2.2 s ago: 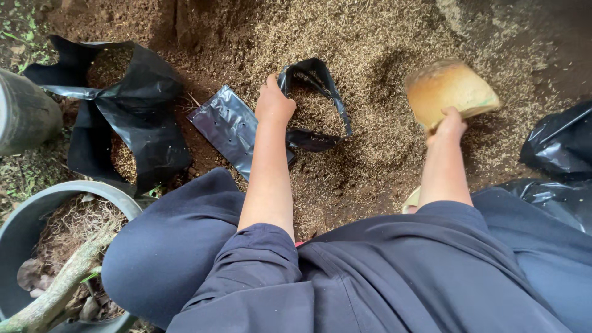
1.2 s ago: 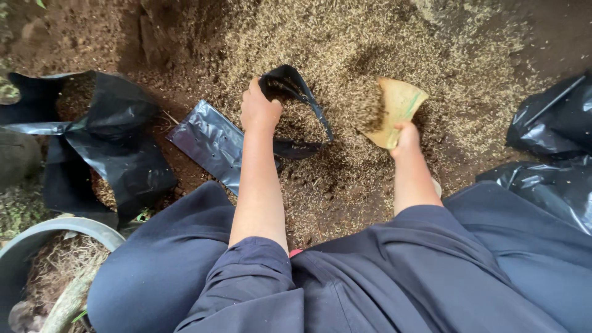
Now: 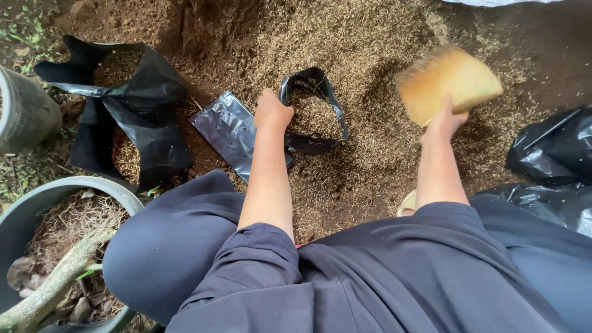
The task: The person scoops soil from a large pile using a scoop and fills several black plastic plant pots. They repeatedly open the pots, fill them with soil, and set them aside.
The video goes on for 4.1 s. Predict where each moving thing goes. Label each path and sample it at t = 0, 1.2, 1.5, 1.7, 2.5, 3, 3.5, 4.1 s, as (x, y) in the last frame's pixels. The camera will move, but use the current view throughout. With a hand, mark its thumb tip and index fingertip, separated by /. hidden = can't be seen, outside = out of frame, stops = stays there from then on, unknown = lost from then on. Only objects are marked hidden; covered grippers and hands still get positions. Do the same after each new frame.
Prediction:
cut plastic scoop, blue outside and tan inside: (450, 85) (450, 109) stops
open black plastic planting bag: (313, 111) (313, 106) (326, 104) (346, 90) (360, 103) (365, 102) (363, 98) (367, 105)
left hand: (288, 112)/(273, 99) (290, 107)/(282, 104) (292, 89)/(281, 89) (299, 82)/(288, 84) (331, 104)/(324, 117) (342, 114)/(343, 126) (340, 111)/(339, 124) (346, 91)/(342, 75)
right hand: (445, 92)/(464, 101) (342, 120)/(344, 123) (368, 97)/(369, 97) (406, 82)/(407, 79) (403, 91)/(408, 87) (348, 123)/(355, 124) (340, 117)/(345, 123) (341, 116)/(345, 116)

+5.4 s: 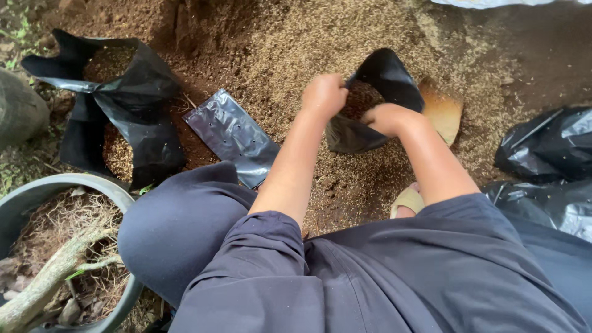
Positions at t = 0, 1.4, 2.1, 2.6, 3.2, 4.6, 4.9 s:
cut plastic scoop, blue outside and tan inside: (441, 112) (441, 112) (441, 112) (441, 112) (473, 136) (405, 117) (442, 81)
open black plastic planting bag: (372, 102) (376, 104) (324, 88) (315, 93) (312, 93) (317, 89) (320, 88)
left hand: (347, 90)/(342, 85) (344, 96)/(338, 97) (286, 70)/(279, 74) (308, 63)/(296, 45) (316, 53)/(315, 47) (320, 51)/(307, 38) (293, 74)/(270, 56)
right hand: (367, 125)/(358, 121) (381, 110)/(373, 107) (369, 80)/(375, 83) (433, 128)/(415, 138) (478, 138)/(516, 131) (413, 120)/(415, 123) (452, 77)/(451, 75)

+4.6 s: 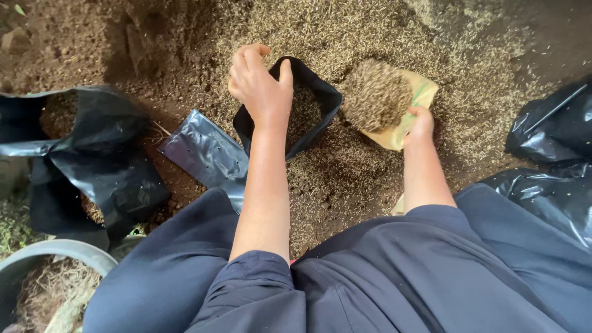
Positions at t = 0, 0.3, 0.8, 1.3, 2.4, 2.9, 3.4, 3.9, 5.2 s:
cut plastic scoop, blue outside and tan inside: (396, 106) (430, 91) (283, 164) (220, 156) (398, 148) (387, 104) (198, 202) (386, 127) hidden
open black plastic planting bag: (291, 107) (289, 120) (264, 131) (263, 134) (286, 128) (274, 127) (263, 134) (263, 131) (17, 139)
left hand: (286, 65)/(269, 55) (262, 96)/(232, 83) (250, 111)/(242, 108) (245, 106)/(240, 107) (252, 105)/(249, 118) (255, 110)/(247, 105) (247, 111)/(243, 107) (245, 109)/(242, 110) (13, 82)/(24, 79)
right hand: (406, 109)/(409, 109) (442, 64)/(441, 57) (320, 74)/(342, 62) (281, 94)/(296, 34) (415, 135)/(419, 124) (420, 69)/(422, 43) (310, 100)/(308, 71) (420, 110)/(408, 116) (119, 51)/(135, 64)

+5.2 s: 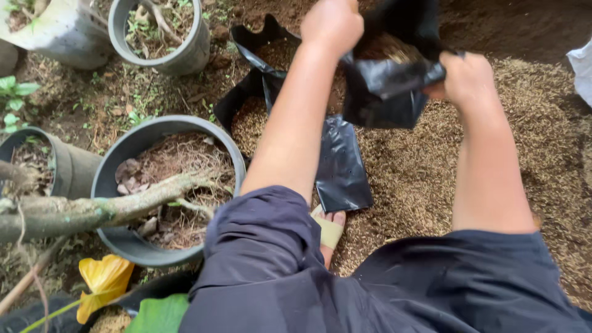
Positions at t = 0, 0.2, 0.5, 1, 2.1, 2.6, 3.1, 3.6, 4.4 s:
cut plastic scoop, blue outside and tan inside: hidden hidden hidden hidden (523, 225) (489, 234) (425, 234) (536, 204) (572, 229)
open black plastic planting bag: (390, 67) (346, 37) (322, 21) (316, 30) (346, 28) stops
stack of flat black plastic bags: (340, 165) (340, 165) (340, 165) (340, 165) (340, 165) (340, 165) (343, 149) (349, 142) (340, 142)
left hand: (350, 16)/(350, 18) outside/(311, 3) (345, 37)/(340, 41) (365, 48)/(356, 52) outside (383, 211)/(386, 175) (351, 195)/(352, 173) (389, 175)/(384, 148) (455, 195)/(457, 169)
right hand: (447, 55)/(436, 68) (402, 8)/(390, 9) (364, 5)/(355, 10) (350, 32)/(347, 47) (492, 245)/(499, 237) (515, 221)/(498, 222) (411, 234)/(423, 203) (516, 210)/(531, 197) (553, 249)/(563, 222)

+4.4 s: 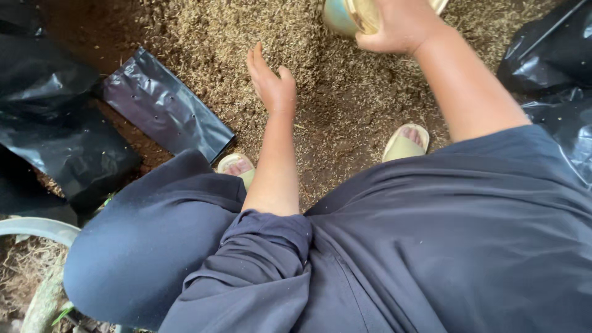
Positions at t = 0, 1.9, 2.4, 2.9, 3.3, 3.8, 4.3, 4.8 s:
cut plastic scoop, blue outside and tan inside: (370, 13) outside (251, 17) outside (309, 39) (321, 12) outside outside
stack of flat black plastic bags: (167, 109) (167, 109) (167, 109) (167, 109) (167, 109) (158, 119) (226, 78) (274, 88)
left hand: (279, 70)/(255, 45) (243, 76)/(216, 61) (237, 78)/(229, 76) (224, 88)/(218, 82) (217, 110)/(207, 103) (197, 134)/(187, 129) (236, 93)/(232, 88) (247, 81)/(249, 79)
right hand: (370, 48)/(361, 12) outside (232, 26)/outside outside (305, 60)/(286, 2) (259, 10)/outside (251, 70)/(262, 57) (268, 92)/(263, 77)

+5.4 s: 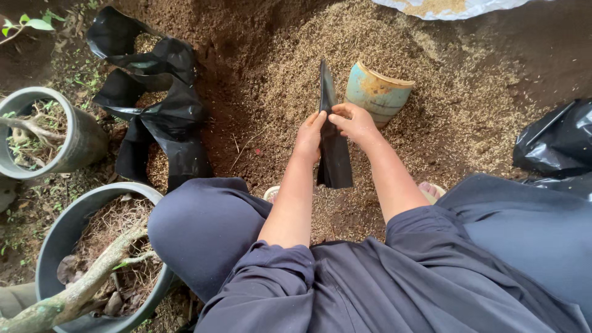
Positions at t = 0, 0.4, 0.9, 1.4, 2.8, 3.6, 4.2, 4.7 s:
stack of flat black plastic bags: (332, 130) (332, 117) (329, 122) (323, 114) (240, 141) (247, 146) stops
single flat black plastic bag: hidden hidden hidden (344, 118) (362, 107) (354, 107) (353, 109) (334, 103)
left hand: (323, 114)/(327, 111) (326, 110)/(327, 105) (323, 113)/(327, 111) (328, 114)/(329, 115) (269, 131)/(249, 131) (349, 106)/(348, 102) (348, 107)/(348, 106) (335, 100)/(340, 100)
right hand: (330, 117)/(333, 110) (331, 114)/(334, 104) (336, 114)/(335, 112) (347, 108)/(349, 111) (378, 94)/(376, 94) (353, 94)/(351, 96) (355, 97)/(355, 99) (346, 101)/(344, 98)

